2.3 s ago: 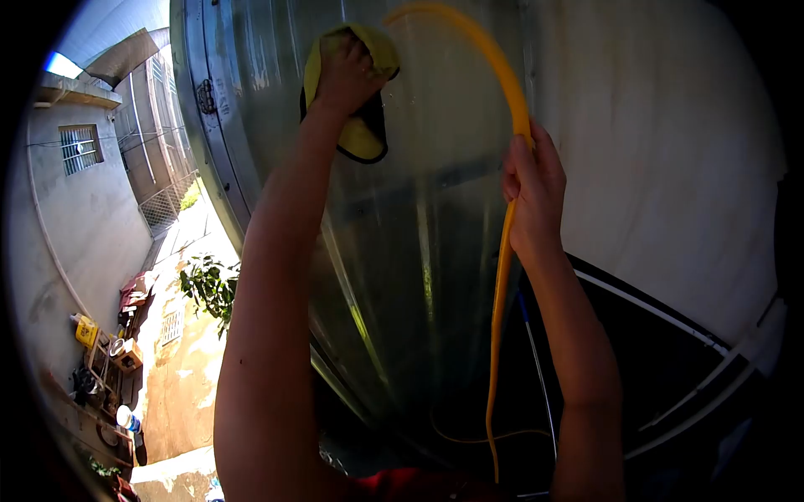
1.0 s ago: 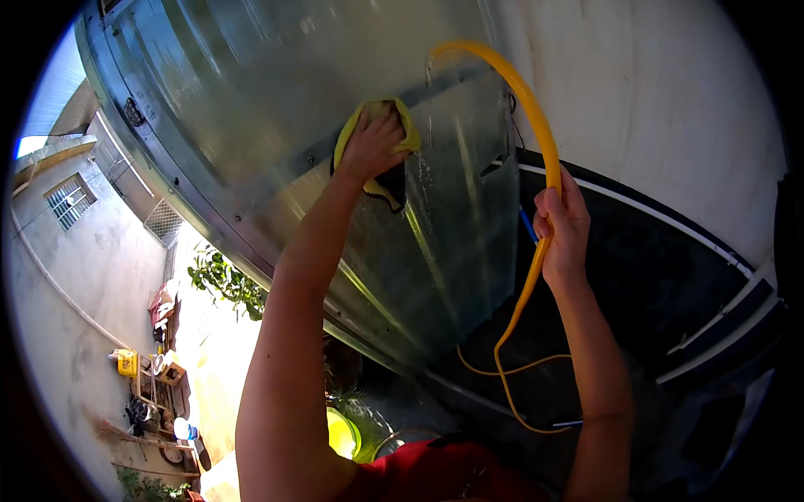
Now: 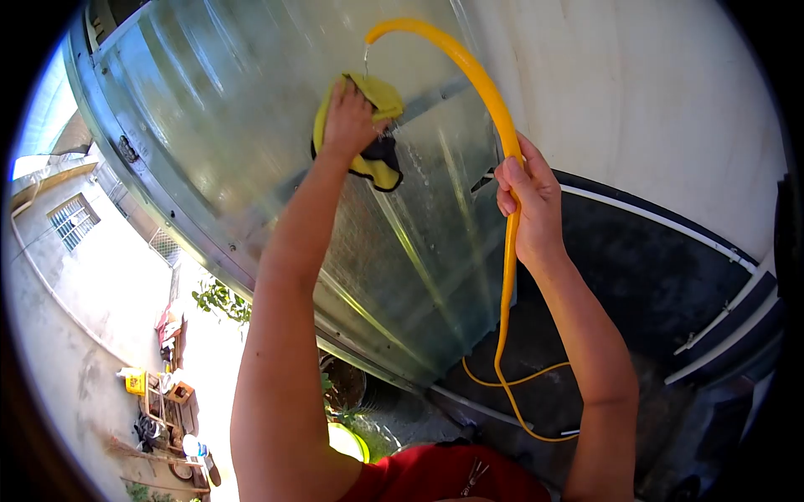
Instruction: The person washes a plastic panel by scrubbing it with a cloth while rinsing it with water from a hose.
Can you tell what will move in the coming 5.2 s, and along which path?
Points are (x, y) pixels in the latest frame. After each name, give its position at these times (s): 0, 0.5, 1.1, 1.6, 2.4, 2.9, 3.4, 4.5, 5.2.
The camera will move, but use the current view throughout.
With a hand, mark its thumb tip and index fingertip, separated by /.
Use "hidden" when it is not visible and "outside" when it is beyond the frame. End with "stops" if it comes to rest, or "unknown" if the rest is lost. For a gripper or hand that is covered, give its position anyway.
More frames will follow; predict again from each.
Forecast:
yellow and black cleaning cloth: (364, 125) (370, 92) (397, 145) (355, 5) (467, 196) (437, 186) (436, 263) outside (445, 67)
yellow water hose: (511, 148) (508, 132) (576, 138) (478, 33) (556, 218) (577, 260) (564, 265) (563, 208) (576, 240)
left hand: (387, 119)/(367, 91) (398, 89)/(380, 61) (416, 142)/(414, 114) outside (480, 207)/(479, 183) (439, 188)/(441, 167) (437, 263)/(442, 251) outside (465, 65)/(450, 50)
right hand: (511, 156)/(501, 134) (505, 142)/(500, 119) (572, 150)/(563, 130) (470, 32)/(468, 18) (551, 222)/(551, 207) (573, 263)/(572, 249) (564, 275)/(560, 260) (560, 222)/(559, 208) (571, 252)/(572, 237)

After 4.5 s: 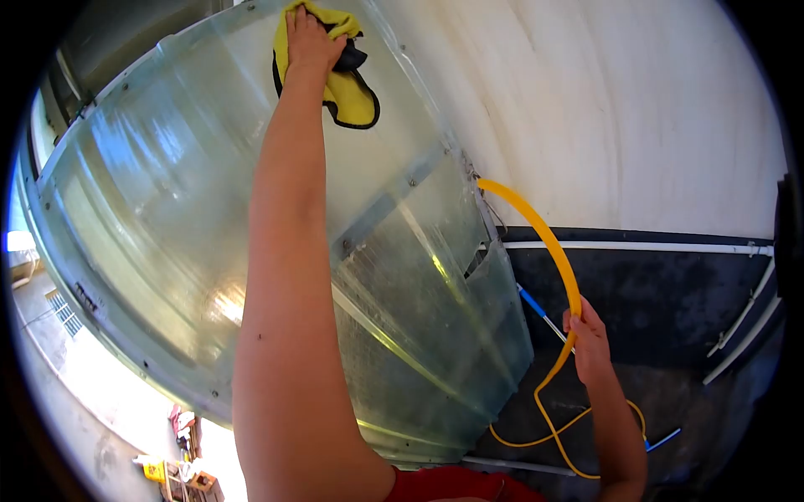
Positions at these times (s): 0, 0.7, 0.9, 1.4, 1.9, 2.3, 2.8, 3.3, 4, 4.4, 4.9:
yellow and black cleaning cloth: (329, 63) (407, 143) (443, 208) (453, 296) (442, 190) (468, 227) (462, 190) (498, 268) (473, 243) (467, 300) (428, 321)
yellow water hose: (573, 295) (593, 326) (594, 339) (554, 353) (546, 309) (558, 316) (560, 326) (555, 341) (536, 384) (535, 391) (508, 423)
left hand: (345, 32)/(315, 14) (429, 135)/(408, 120) (461, 210)/(452, 192) (459, 300)/(462, 282) (454, 173)/(446, 154) (475, 224)/(474, 208) (476, 178)/(469, 160) (501, 284)/(500, 274) (481, 250)/(476, 243) (470, 315)/(472, 308) (431, 339)/(438, 325)
right hand: (572, 315)/(568, 295) (588, 344)/(588, 322) (589, 356)/(586, 332) (554, 366)/(548, 346) (542, 319)/(539, 300) (555, 325)/(551, 308) (557, 331)/(554, 315) (551, 347)/(550, 334) (535, 396)/(533, 380) (533, 401)/(531, 386) (511, 433)/(506, 419)

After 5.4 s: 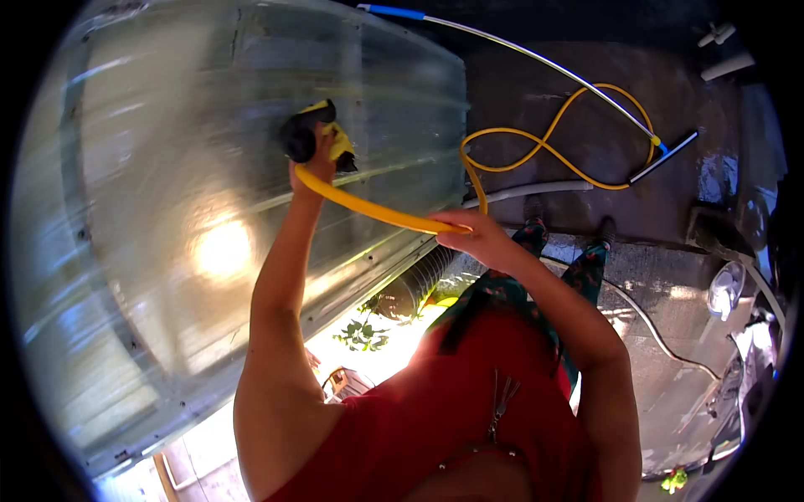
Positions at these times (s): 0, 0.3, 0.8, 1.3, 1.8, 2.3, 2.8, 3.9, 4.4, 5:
yellow and black cleaning cloth: (319, 136) (394, 129) (269, 80) (406, 83) (345, 47) (436, 91) (399, 129) (432, 153) (376, 209) (447, 180)
yellow water hose: (427, 226) (461, 206) (453, 188) (488, 165) (476, 144) (494, 168) (479, 211) (497, 226) (494, 248) (505, 224)
left hand: (332, 160)/(330, 132) (399, 145)/(398, 130) (291, 102)/(290, 72) (409, 101)/(408, 86) (354, 66)/(353, 38) (437, 95)/(438, 87) (396, 152)/(395, 149) (430, 170)/(431, 166) (379, 225)/(382, 215) (447, 197)/(444, 195)
right hand: (438, 240)/(426, 220) (470, 218)/(462, 202) (465, 201)/(455, 185) (493, 177)/(488, 161) (479, 154)/(473, 142) (496, 177)/(493, 166) (487, 221)/(481, 209) (504, 234)/(499, 224) (504, 255)/(495, 244) (514, 231)/(509, 224)

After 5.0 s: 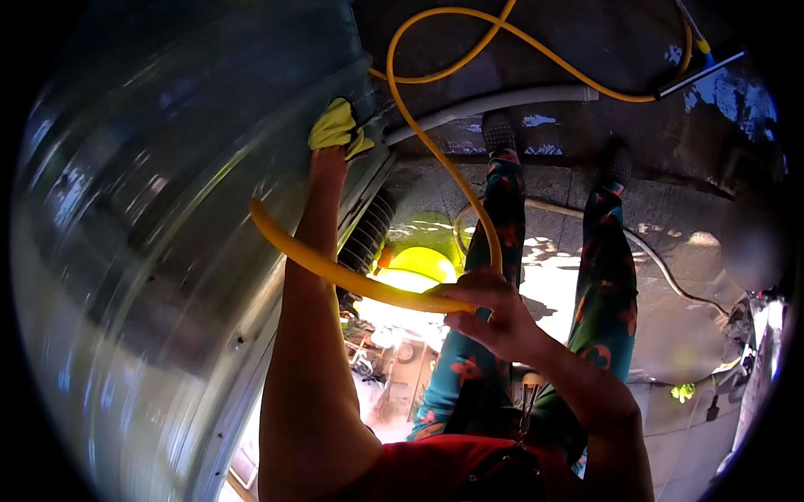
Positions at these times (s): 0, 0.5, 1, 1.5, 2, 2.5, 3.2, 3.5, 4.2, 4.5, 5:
yellow and black cleaning cloth: (338, 128) (354, 133) (251, 357) (258, 322) (312, 269) (361, 171) (251, 346) (207, 458) outside (195, 446) hidden
yellow water hose: (425, 302) (428, 308) (419, 451) (433, 403) (431, 366) (442, 347) outside outside hidden hidden hidden
left hand: (344, 157)/(340, 153) (359, 159)/(361, 155) (264, 368)/(255, 359) (273, 334)/(259, 325) (322, 286)/(315, 275) (364, 190)/(363, 184) (274, 358)/(267, 346) (229, 462)/(222, 456) outside/(173, 499) (202, 450)/(197, 443) unknown
right hand: (447, 325)/(436, 299) (443, 325)/(431, 302) (442, 458)/(426, 444) (453, 414)/(440, 398) (447, 377)/(435, 362) (457, 355)/(445, 339) outside/(346, 501) outside unknown

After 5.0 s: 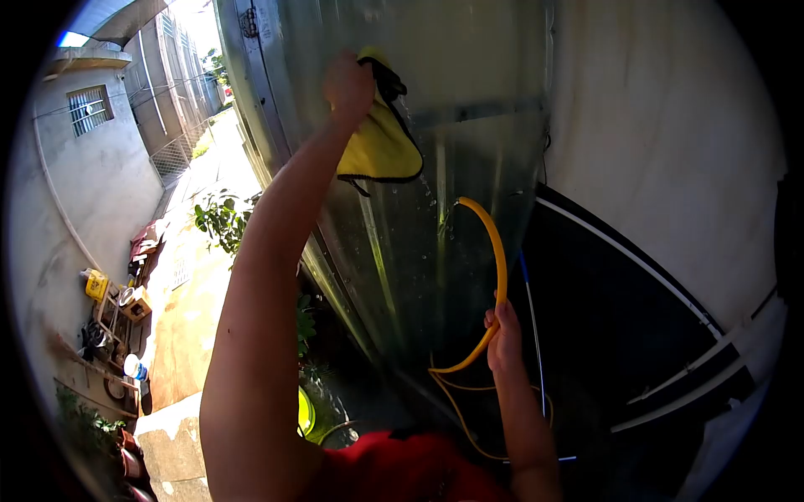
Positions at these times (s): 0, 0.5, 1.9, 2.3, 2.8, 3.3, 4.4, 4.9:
yellow and black cleaning cloth: (379, 128) (318, 120) (253, 190) (270, 166) (320, 283) (292, 251) (267, 195) (239, 106)
yellow water hose: (501, 291) (487, 288) (309, 207) (273, 173) (310, 258) (316, 261) (291, 212) (245, 102)
left hand: (366, 64)/(353, 58) (323, 111)/(322, 82) (230, 171)/(236, 164) (257, 116)/(262, 108) (302, 264)/(323, 261) (274, 180)/(281, 176) (267, 184)/(278, 179) (225, 46)/(239, 46)
right hand: (501, 299)/(494, 293) (487, 296)/(479, 288) (299, 221)/(307, 201) (267, 188)/(274, 168) (307, 268)/(311, 253) (313, 271)/(314, 252) (291, 227)/(294, 207) (247, 118)/(251, 99)

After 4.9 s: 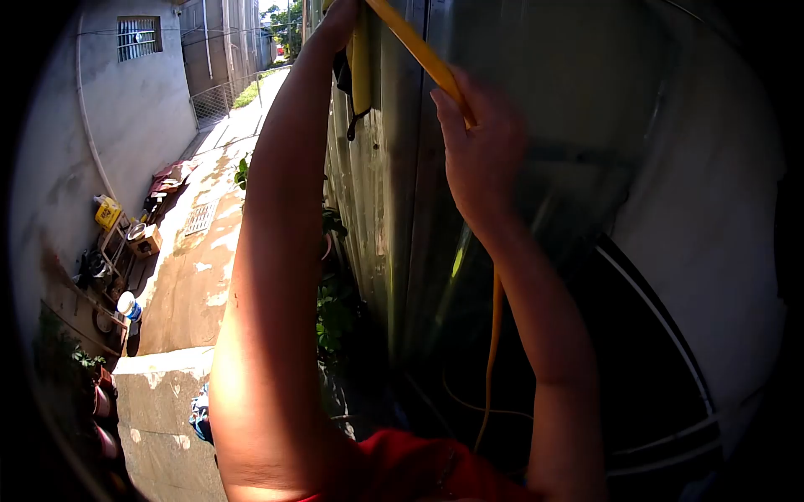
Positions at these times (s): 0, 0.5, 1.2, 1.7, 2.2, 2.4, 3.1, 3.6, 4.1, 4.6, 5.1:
yellow and black cleaning cloth: (357, 69) (359, 178) (358, 210) (361, 230) (380, 316) (381, 292) (385, 325) (368, 187) (379, 91) (369, 237) (587, 101)
yellow water hose: (442, 78) (420, 204) (403, 257) (405, 274) (406, 317) (410, 329) (417, 337) (462, 315) (584, 329) (593, 365) (600, 374)
left hand: outside (344, 123)/(351, 120) (348, 183)/(353, 179) (361, 220)/(355, 206) (385, 305)/(387, 301) (386, 295)/(387, 287) (385, 312)/(395, 312) (389, 199)/(382, 184) (393, 90)/(371, 84) (370, 225)/(360, 235) (586, 101)/(583, 82)
right hand: (439, 100)/(450, 77) (419, 217)/(424, 195) (404, 267)/(408, 248) (402, 281)/(406, 263) (402, 324)/(405, 306) (409, 338)/(412, 320) (418, 347)/(422, 330) (456, 328)/(469, 307) (576, 344)/(586, 327) (589, 379)/(593, 367) (596, 387)/(600, 376)

